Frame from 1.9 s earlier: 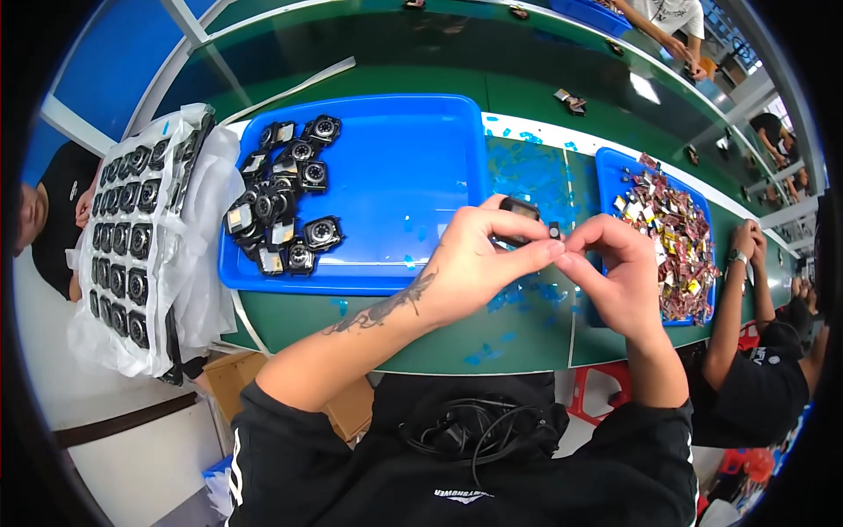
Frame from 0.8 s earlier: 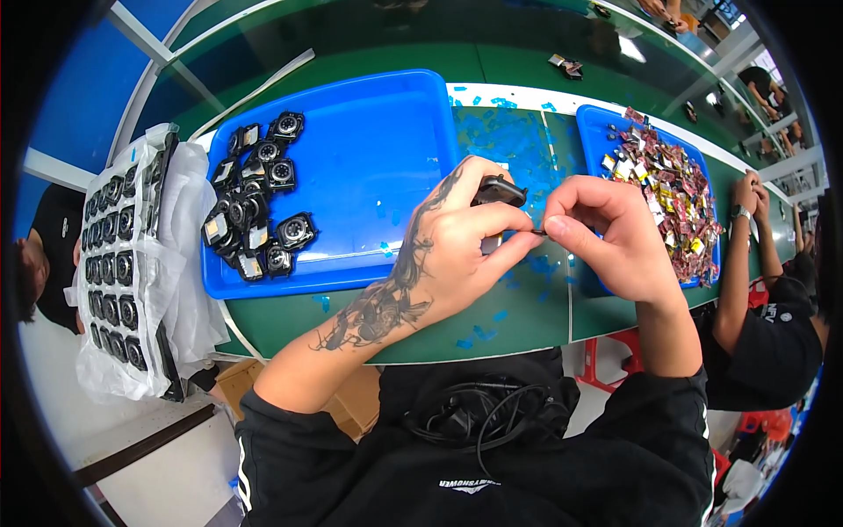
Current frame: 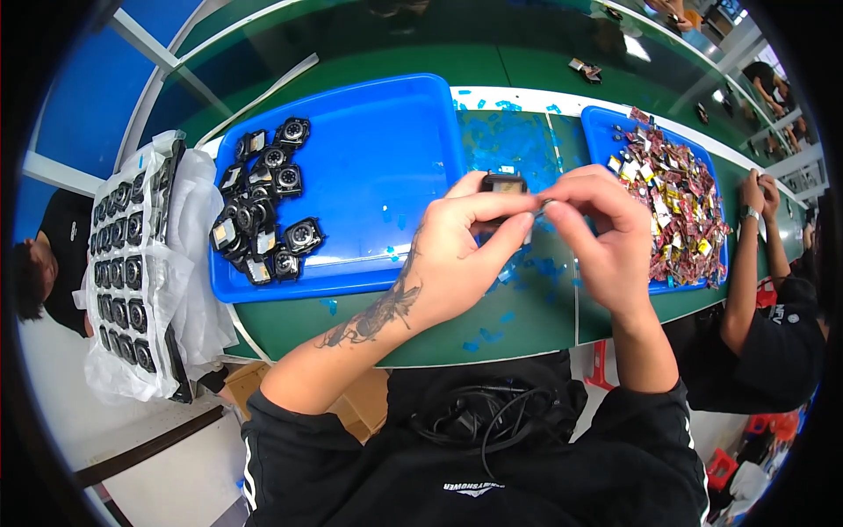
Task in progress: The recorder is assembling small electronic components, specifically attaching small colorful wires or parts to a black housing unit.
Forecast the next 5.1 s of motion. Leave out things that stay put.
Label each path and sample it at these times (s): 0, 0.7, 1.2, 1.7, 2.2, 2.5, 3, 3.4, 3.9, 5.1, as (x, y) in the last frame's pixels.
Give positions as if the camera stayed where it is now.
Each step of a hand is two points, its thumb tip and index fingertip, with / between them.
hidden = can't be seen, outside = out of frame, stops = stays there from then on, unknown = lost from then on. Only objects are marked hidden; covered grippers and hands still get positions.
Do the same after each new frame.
black watch housing: (504, 187) (534, 189) (536, 191) (536, 193) (534, 192) (539, 193) (538, 188) (538, 191) (535, 189) (539, 200)
red circuit board with battery and wires: (541, 211) hidden hidden hidden hidden hidden hidden hidden (528, 234) (526, 248)
left hand: (529, 222)/(539, 198) (528, 223)/(533, 164) (525, 230)/(536, 173) (529, 226)/(535, 174) (518, 222)/(527, 159) (519, 227)/(527, 162) (527, 224)/(525, 158) (526, 232)/(531, 162) (526, 222)/(518, 149) (523, 230)/(523, 156)
right hand: (550, 210)/(551, 197) (537, 205)/(542, 194) (536, 206)/(541, 198) (539, 207)/(555, 196) (534, 209)/(545, 200) (531, 220)/(543, 203) (542, 213)/(553, 199) (536, 211)/(545, 203) (538, 218)/(548, 208) (533, 211)/(565, 206)

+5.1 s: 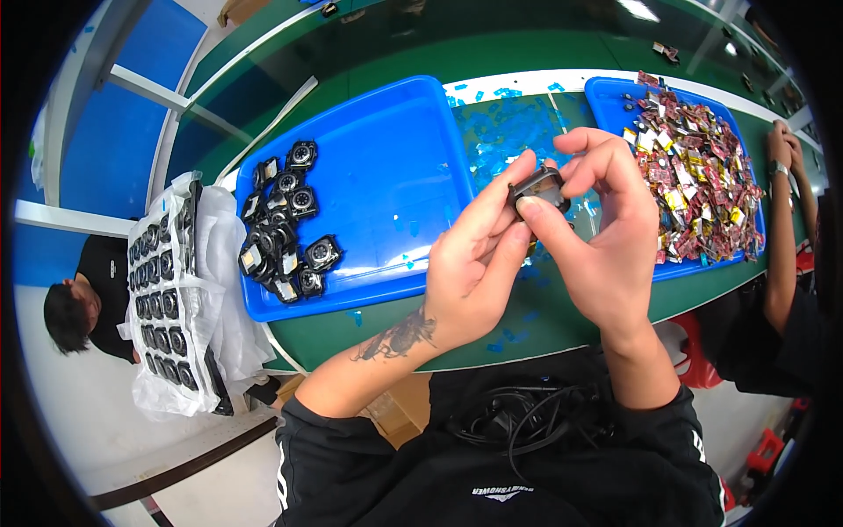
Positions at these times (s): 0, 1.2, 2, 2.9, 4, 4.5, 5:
black watch housing: (540, 192) (529, 212) (534, 214) (525, 211) (524, 32) stops
red circuit board with battery and wires: (532, 245) (552, 238) (548, 232) (524, 237) (511, 28) stops
black watch housing: (323, 254) (323, 254) (323, 254) (323, 254) (428, 203) (505, 171) (473, 172)
left hand: (526, 226)/(516, 147) (539, 239)/(547, 228) (541, 241)/(557, 186) (538, 231)/(542, 168) (419, 200)/(424, 190) (510, 170)/(509, 148) (491, 168)/(474, 143)
right hand: (536, 204)/(568, 195) (592, 225)/(591, 218) (568, 227)/(590, 188) (550, 225)/(564, 179) (625, 83)/(625, 81) (635, 111)/(640, 105) (607, 196)/(606, 185)

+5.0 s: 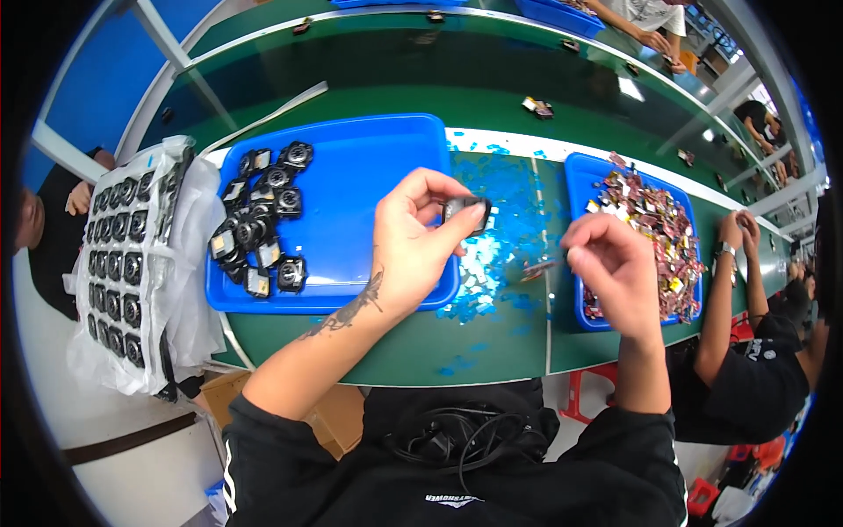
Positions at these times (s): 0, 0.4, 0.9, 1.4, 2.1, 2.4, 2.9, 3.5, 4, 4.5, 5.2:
black watch housing: (466, 213) (469, 220) (492, 241) (504, 249) (515, 234) (520, 235) (523, 242) (525, 246) (525, 259) (526, 259) (509, 247)
red circuit board with battery and wires: (537, 270) (484, 293) (516, 254) (511, 292) (512, 270) (515, 273) (514, 287) (531, 277) (532, 266) (535, 262) (516, 251)
left hand: (477, 213)/(467, 188) (478, 215)/(486, 204) (512, 274)/(511, 262) (516, 271)/(522, 267) (506, 258)/(510, 205) (511, 265)/(518, 216) (509, 266)/(516, 217) (507, 272)/(529, 252) (517, 281)/(526, 261) (516, 276)/(525, 228) (507, 265)/(501, 203)
right hand: (569, 254)/(570, 244) (522, 269)/(527, 257) (527, 253)/(538, 248) (534, 263)/(527, 236) (526, 248)/(529, 236) (523, 248)/(528, 243) (525, 247)/(543, 249) (546, 274)/(546, 263) (535, 274)/(550, 256) (533, 270)/(560, 243) (518, 265)/(549, 219)

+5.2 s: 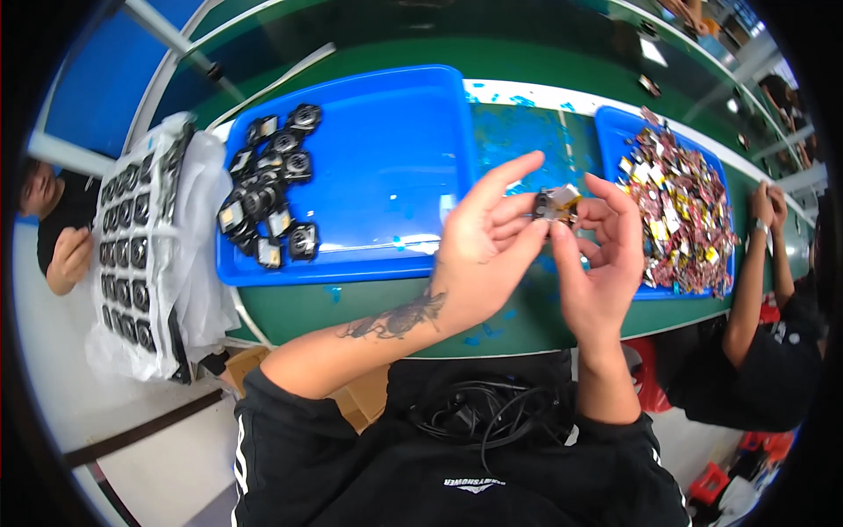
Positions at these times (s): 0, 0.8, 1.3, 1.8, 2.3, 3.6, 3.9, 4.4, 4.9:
black watch housing: (553, 207) (607, 61) stops
red circuit board with battery and wires: (562, 211) (595, 51) stops
black watch housing: (279, 221) (417, 196) (536, 183) (547, 171) (531, 202) (549, 202) (556, 196) (563, 201) (563, 192)
red circuit board with battery and wires: hidden hidden hidden (580, 232) (553, 237) (582, 233) (564, 225) (563, 248) (573, 238)
left hand: (548, 227)/(542, 158) (338, 209)/(324, 182) (530, 174)/(529, 145) (557, 215)/(571, 191) (558, 232)/(560, 220) (551, 218)/(563, 186) (543, 219)/(553, 163) (549, 232)/(562, 183) (553, 220)/(554, 151)
right hand: (559, 228)/(593, 179) (584, 53)/(591, 42) (641, 149)/(640, 141) (618, 187)/(615, 162) (578, 213)/(578, 198) (609, 228)/(615, 215) (570, 215)/(572, 199) (566, 218)/(570, 210) (572, 241)/(597, 212)

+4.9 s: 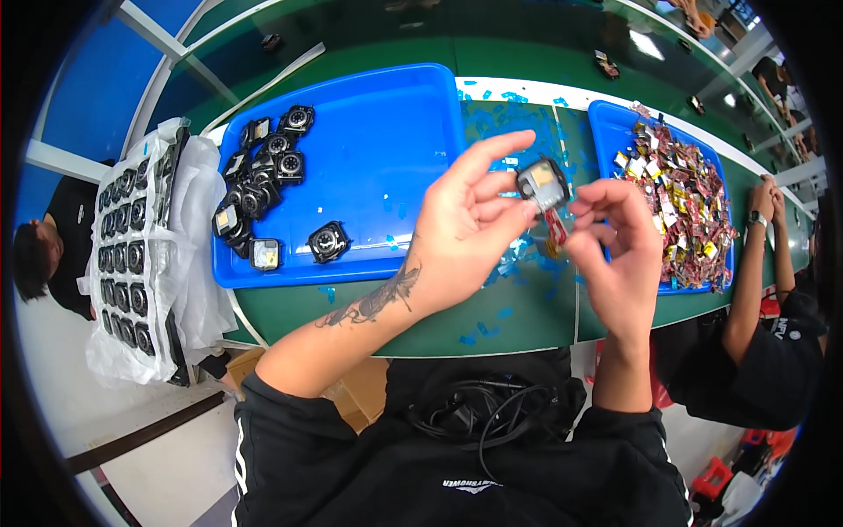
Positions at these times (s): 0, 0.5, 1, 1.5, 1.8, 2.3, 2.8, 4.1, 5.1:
black watch housing: (543, 184) (550, 198) (544, 232) (559, 227) (532, 217) (517, 30) (542, 45) stops
red circuit board with battery and wires: (556, 231) (562, 242) (564, 233) (571, 226) (542, 218) (507, 22) (540, 36) stops
black watch housing: (328, 241) (328, 241) (328, 241) (328, 241) (328, 241) (328, 241) (337, 206) (468, 177) (509, 206)
red circuit board with battery and wires: hidden hidden hidden hidden hidden hidden hidden (649, 131) (556, 240)
left hand: (535, 213)/(534, 145) (536, 236)/(557, 210) (540, 250)/(546, 231) (546, 250)/(558, 213) (533, 237)/(540, 172) (343, 251)/(325, 210) (347, 219)/(336, 191) (479, 157)/(474, 141) (535, 245)/(542, 229)
right hand: (556, 234)/(580, 203) (577, 247)/(576, 231) (567, 250)/(588, 214) (563, 242)/(588, 215) (542, 236)/(563, 192) (518, 47)/(530, 32) (573, 43)/(588, 25) (643, 160)/(644, 149) (565, 221)/(560, 233)

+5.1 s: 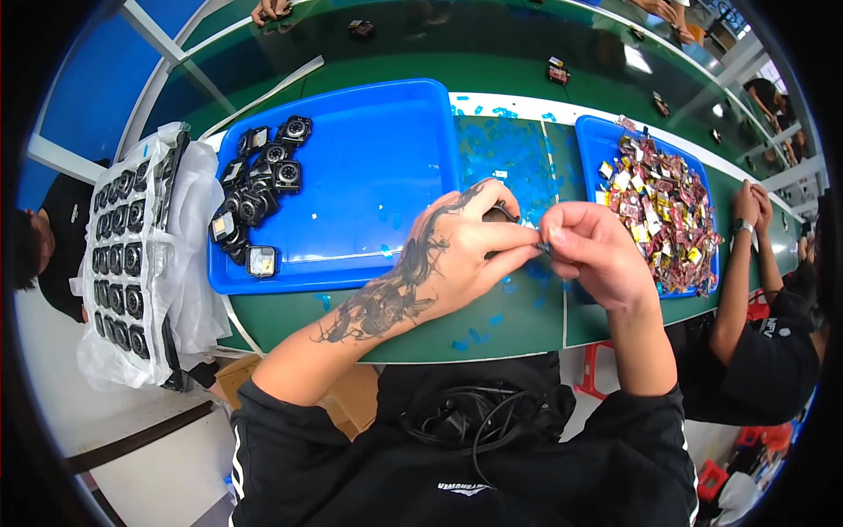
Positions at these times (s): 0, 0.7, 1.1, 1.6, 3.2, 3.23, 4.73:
black watch housing: (498, 216) (496, 229) (493, 249) (505, 214) (530, 208) (530, 208) (522, 206)
red circuit board with battery and wires: (543, 248) (540, 247) (525, 269) (540, 212) (528, 259) (524, 261) (528, 245)
left hand: (523, 253)/(529, 238) (524, 257)/(525, 246) (529, 255)/(528, 244) (515, 223)/(520, 180) (516, 236)/(518, 183) (516, 237)/(518, 183) (510, 211)/(513, 180)
right hand: (551, 229)/(546, 241) (551, 232)/(547, 239) (552, 210)/(555, 195) (577, 205)/(577, 190) (526, 222)/(539, 221) (529, 223)/(547, 222) (537, 270)/(556, 228)

